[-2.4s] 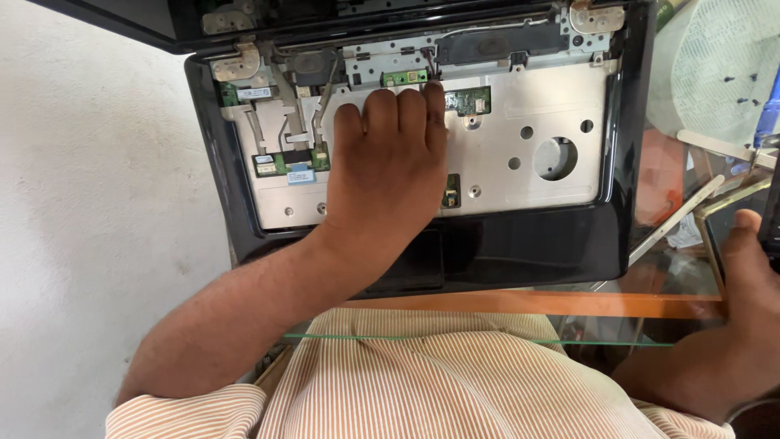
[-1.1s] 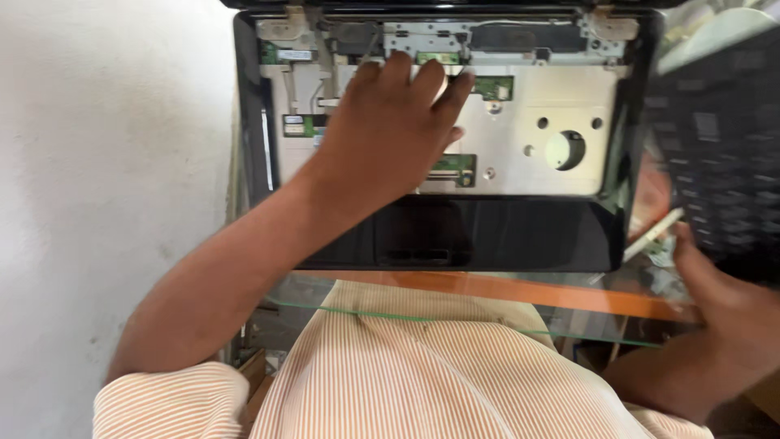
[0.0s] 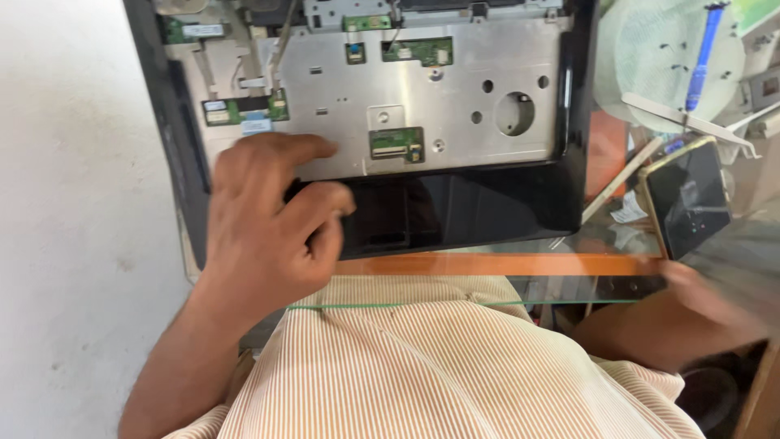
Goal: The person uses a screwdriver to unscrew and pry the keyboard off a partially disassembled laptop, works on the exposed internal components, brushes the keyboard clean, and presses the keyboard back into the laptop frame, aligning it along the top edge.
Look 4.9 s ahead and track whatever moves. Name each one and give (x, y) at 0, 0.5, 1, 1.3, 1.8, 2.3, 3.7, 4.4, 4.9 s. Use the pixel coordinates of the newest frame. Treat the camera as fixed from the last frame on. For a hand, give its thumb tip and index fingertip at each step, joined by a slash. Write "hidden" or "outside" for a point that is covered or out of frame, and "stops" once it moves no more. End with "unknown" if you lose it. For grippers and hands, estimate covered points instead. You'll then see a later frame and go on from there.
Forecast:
black laptop keyboard: hidden hidden (691, 237) (643, 257) (465, 139) (362, 108) (353, 84) (340, 125) (362, 143)
left hand: (322, 212)/(326, 214) (387, 161)/(382, 154) (444, 243)/(438, 198) (465, 368)/(484, 265) (173, 202)/(199, 181) (33, 3)/outside (278, 111)/(282, 96) (286, 122)/(288, 99) (310, 138)/(315, 117)

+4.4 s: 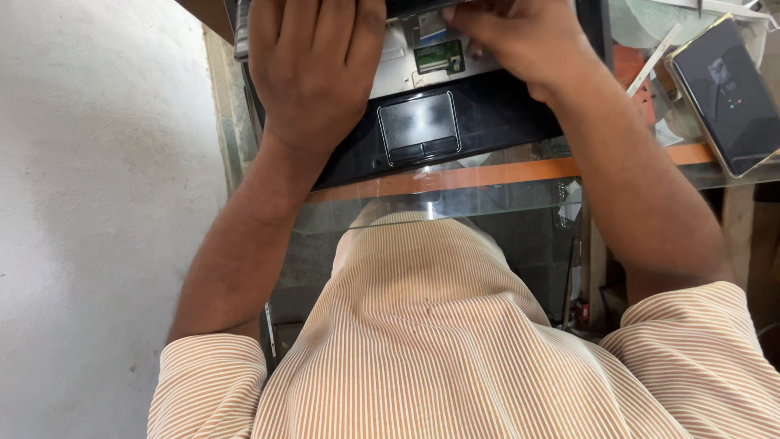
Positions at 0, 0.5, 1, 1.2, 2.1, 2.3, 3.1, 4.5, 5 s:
black laptop keyboard: (408, 5) (423, 37) (417, 37) (416, 35) (423, 28) (423, 25) (426, 22) (400, 46) (393, 50)
left hand: (360, 11)/outside (375, 42)/(381, 15) (360, 45)/(361, 44) (353, 43)/(353, 47) (364, 27)/(375, 4) (366, 26)/(377, 0) (371, 17)/(377, 1) (447, 117)/(423, 82) (466, 127)/(435, 69)
right hand: (452, 17)/(450, 11) (461, 55)/(472, 58) (463, 53)/(474, 46) (459, 53)/(469, 43) (466, 57)/(491, 66) (465, 56)/(496, 66) (473, 47)/(494, 49) (473, 51)/(487, 48) (471, 54)/(482, 51)

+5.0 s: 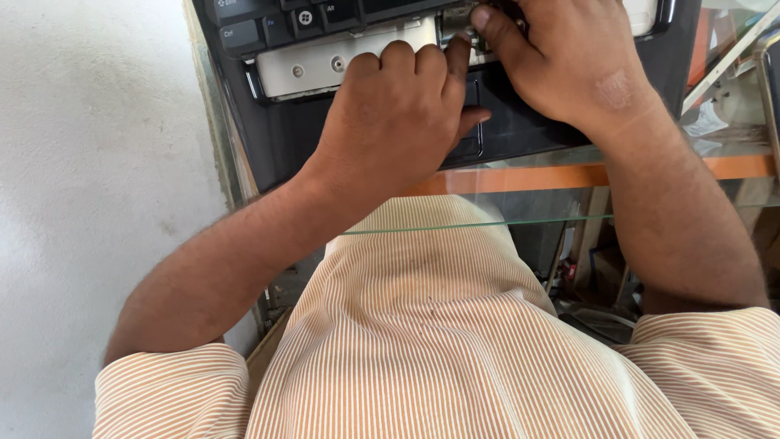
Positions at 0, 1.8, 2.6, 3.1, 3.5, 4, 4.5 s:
black laptop keyboard: (396, 9) outside outside outside outside outside outside
left hand: (478, 114)/(447, 41) (335, 12)/outside outside outside outside outside outside
right hand: (493, 21)/(507, 18) outside outside outside outside outside outside

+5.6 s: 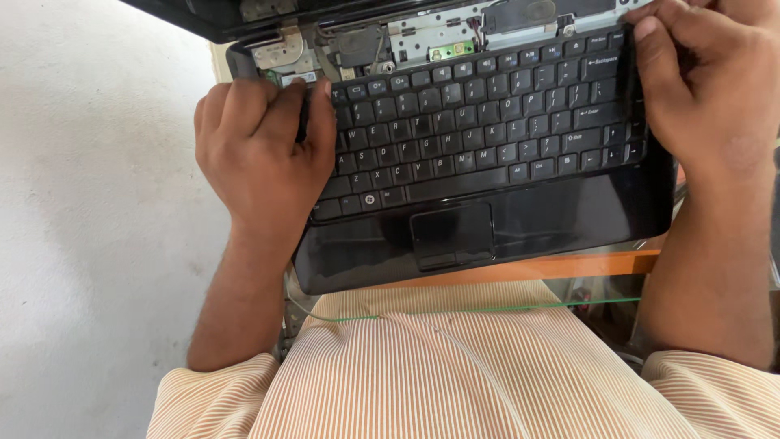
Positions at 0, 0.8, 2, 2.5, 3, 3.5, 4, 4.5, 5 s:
black laptop keyboard: (463, 128) (458, 118) (480, 107) (470, 111) (475, 106) (480, 117) (439, 117) stops
blue screwdriver: hidden hidden hidden outside outside outside (717, 63) (739, 48) (653, 109)
small black screw: hidden hidden hidden hidden hidden hidden (616, 85) (603, 83) (592, 81)
left hand: (315, 92)/(302, 91) (343, 87)/(310, 86) (511, 157)/(454, 67) (498, 148)/(450, 53) (504, 149)/(451, 49) (494, 95)/(461, 48) (609, 112)/(594, 98) (578, 78)/(569, 66) (573, 84)/(569, 82)
right hand: (667, 47)/(646, 32) (648, 56)/(637, 23) (750, 47)/(766, 1) (767, 52)/outside unknown

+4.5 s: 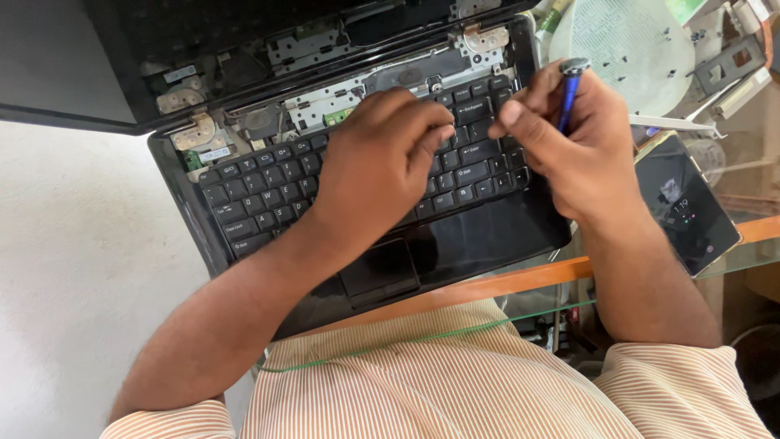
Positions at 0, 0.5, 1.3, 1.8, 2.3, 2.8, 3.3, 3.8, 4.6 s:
blue screwdriver: (568, 98) (520, 150) (465, 74) (458, 75) (483, 64) (546, 39) (493, 58) (467, 57) (460, 67)
small black screw: (471, 136) (465, 134) hidden hidden (435, 83) (435, 83) (435, 83) (434, 87) hidden
left hand: (453, 133)/(444, 125) (452, 138)/(452, 135) (405, 134)/(416, 119) (403, 137)/(415, 109) (408, 144)/(419, 109) (412, 133)/(433, 96) (417, 122)/(426, 98) (410, 133)/(426, 95) (409, 141)/(422, 98)
right hand: (509, 116)/(534, 110) (472, 134)/(483, 123) (458, 87)/(467, 69) (465, 83)/(458, 68) (470, 76)/(462, 54) (509, 49)/(546, 10) (475, 56)/(511, 33) (455, 69)/(470, 40) (440, 80)/(457, 46)

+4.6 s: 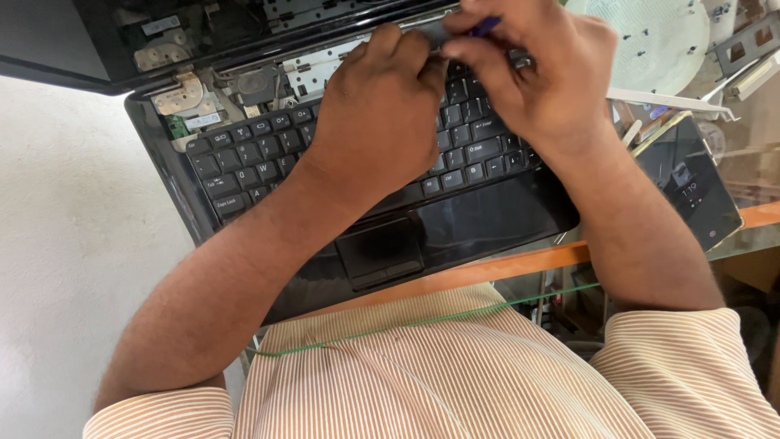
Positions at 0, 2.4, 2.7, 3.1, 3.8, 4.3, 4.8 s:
blue screwdriver: (481, 27) hidden (691, 16) (568, 49) (363, 61) (362, 81) (352, 74)
small black screw: hidden hidden hidden (492, 77) (313, 86) (312, 92) (309, 91)
left hand: (414, 112)/(431, 65) (416, 88)/(424, 68) (409, 84)/(425, 62) (347, 57)/(350, 53) (278, 148)/(273, 106) (278, 148)/(276, 110) (221, 141)/(247, 93)

